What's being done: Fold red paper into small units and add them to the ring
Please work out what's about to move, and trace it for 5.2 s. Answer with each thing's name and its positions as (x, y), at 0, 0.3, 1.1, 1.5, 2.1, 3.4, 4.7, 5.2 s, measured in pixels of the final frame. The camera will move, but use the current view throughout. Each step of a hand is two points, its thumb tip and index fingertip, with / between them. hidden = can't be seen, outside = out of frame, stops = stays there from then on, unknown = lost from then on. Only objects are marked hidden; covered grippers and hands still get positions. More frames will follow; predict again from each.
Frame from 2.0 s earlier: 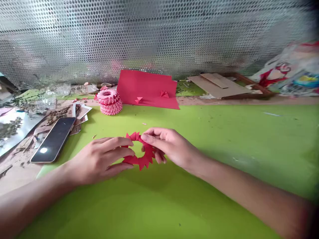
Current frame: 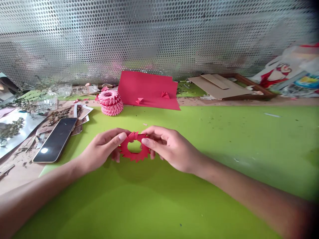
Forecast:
red origami ring: (135, 147) (135, 149) (135, 152) (135, 152) (134, 158) (137, 160) (136, 153) (135, 155)
left hand: (127, 134)/(130, 140) (131, 140)/(125, 156) (132, 142)/(129, 139) (132, 141)/(130, 137) (133, 140)/(129, 143) (134, 141)/(129, 144) (129, 145)/(132, 139) (129, 146)/(133, 141)
right hand: (141, 140)/(140, 140) (139, 142)/(137, 143) (138, 141)/(134, 135) (139, 141)/(134, 137) (137, 146)/(132, 143) (137, 141)/(137, 147) (137, 139)/(139, 144) (134, 141)/(137, 144)

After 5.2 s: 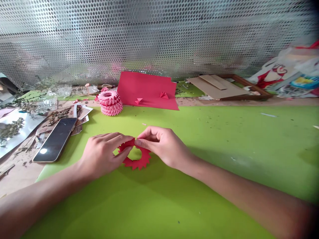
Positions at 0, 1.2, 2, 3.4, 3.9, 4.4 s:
red origami ring: (135, 154) (137, 156) (135, 155) (144, 144) (135, 147) (134, 154)
left hand: (129, 145)/(133, 141) (127, 148)/(131, 144) (126, 147)/(127, 147) (123, 147)/(129, 126) (127, 137)/(129, 138) (129, 148)/(129, 149)
right hand: (134, 140)/(137, 143) (132, 142)/(134, 143) (133, 142)/(134, 143) (141, 131)/(141, 130) (147, 135)/(141, 136) (142, 156)/(139, 153)

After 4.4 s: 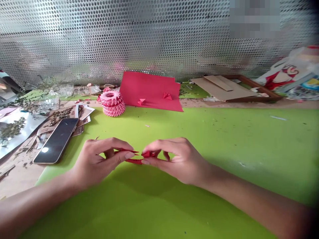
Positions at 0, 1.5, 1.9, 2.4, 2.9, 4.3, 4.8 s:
red origami ring: (137, 158) (140, 167) (141, 167) (143, 168) (139, 145) (133, 158) (132, 157)
left hand: (132, 151)/(132, 153) (136, 171)/(137, 169) (135, 170)/(139, 170) (136, 168)/(139, 169) (131, 153)/(129, 128) (133, 142)/(137, 146) (130, 140)/(132, 144)
right hand: (145, 160)/(142, 156) (150, 171)/(145, 169) (149, 170)/(145, 168) (147, 170)/(142, 168) (145, 147)/(148, 145) (137, 153)/(135, 155) (139, 149)/(135, 143)

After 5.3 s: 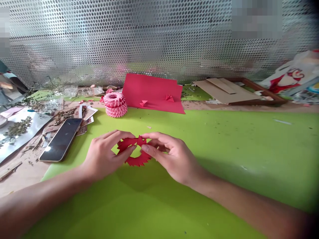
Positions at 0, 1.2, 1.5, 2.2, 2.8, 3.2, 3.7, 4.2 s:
left hand: (131, 144)/(133, 139) (130, 144)/(134, 137) (131, 147)/(137, 142) (130, 141)/(128, 149) (129, 146)/(127, 139) (128, 145)/(133, 136) (128, 145)/(134, 137) (129, 145)/(135, 138)

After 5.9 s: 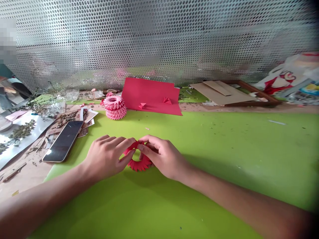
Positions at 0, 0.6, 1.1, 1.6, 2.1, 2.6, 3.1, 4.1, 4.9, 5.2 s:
red origami ring: (138, 156) (138, 160) (136, 152) (138, 157) (140, 144) (141, 151) (139, 160) (139, 161) (139, 161) (138, 153)
left hand: (133, 149)/(134, 142) (135, 144)/(134, 149) (133, 139)/(130, 145) (135, 144)/(132, 147) (134, 143)/(131, 150) (133, 147)/(124, 158) (136, 146)/(133, 147) (136, 145)/(132, 150) (137, 144)/(131, 150) (133, 135)/(131, 140)
right hand: (138, 144)/(136, 148) (138, 148)/(138, 153) (140, 143)/(138, 149) (139, 145)/(143, 158) (146, 137)/(144, 140) (143, 141)/(141, 146) (139, 147)/(137, 152) (138, 147)/(137, 153) (139, 145)/(138, 153) (139, 142)/(136, 146)

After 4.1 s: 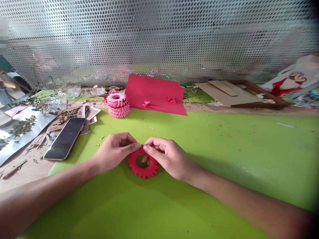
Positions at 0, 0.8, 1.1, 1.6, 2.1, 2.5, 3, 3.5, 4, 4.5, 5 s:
red origami ring: (143, 161) (143, 161) (143, 153) (143, 152) (140, 155) (142, 155) (140, 142) (138, 149) (141, 148) (142, 142) (143, 145)
left hand: (141, 144)/(136, 150) (142, 144)/(135, 149) (138, 135)/(135, 139) (143, 139)/(141, 142) (139, 140)/(134, 145) (140, 141)/(137, 143) (138, 135)/(134, 146) (138, 138)/(138, 134) (137, 139)/(133, 148) (135, 137)/(135, 139) (135, 142)/(139, 142)
right hand: (143, 147)/(141, 153) (144, 145)/(142, 153) (144, 141)/(141, 146) (146, 139)/(139, 143) (144, 142)/(155, 157) (147, 140)/(150, 154) (149, 137)/(147, 144) (146, 140)/(143, 137) (148, 139)/(145, 137) (148, 141)/(145, 137) (150, 143)/(144, 140)

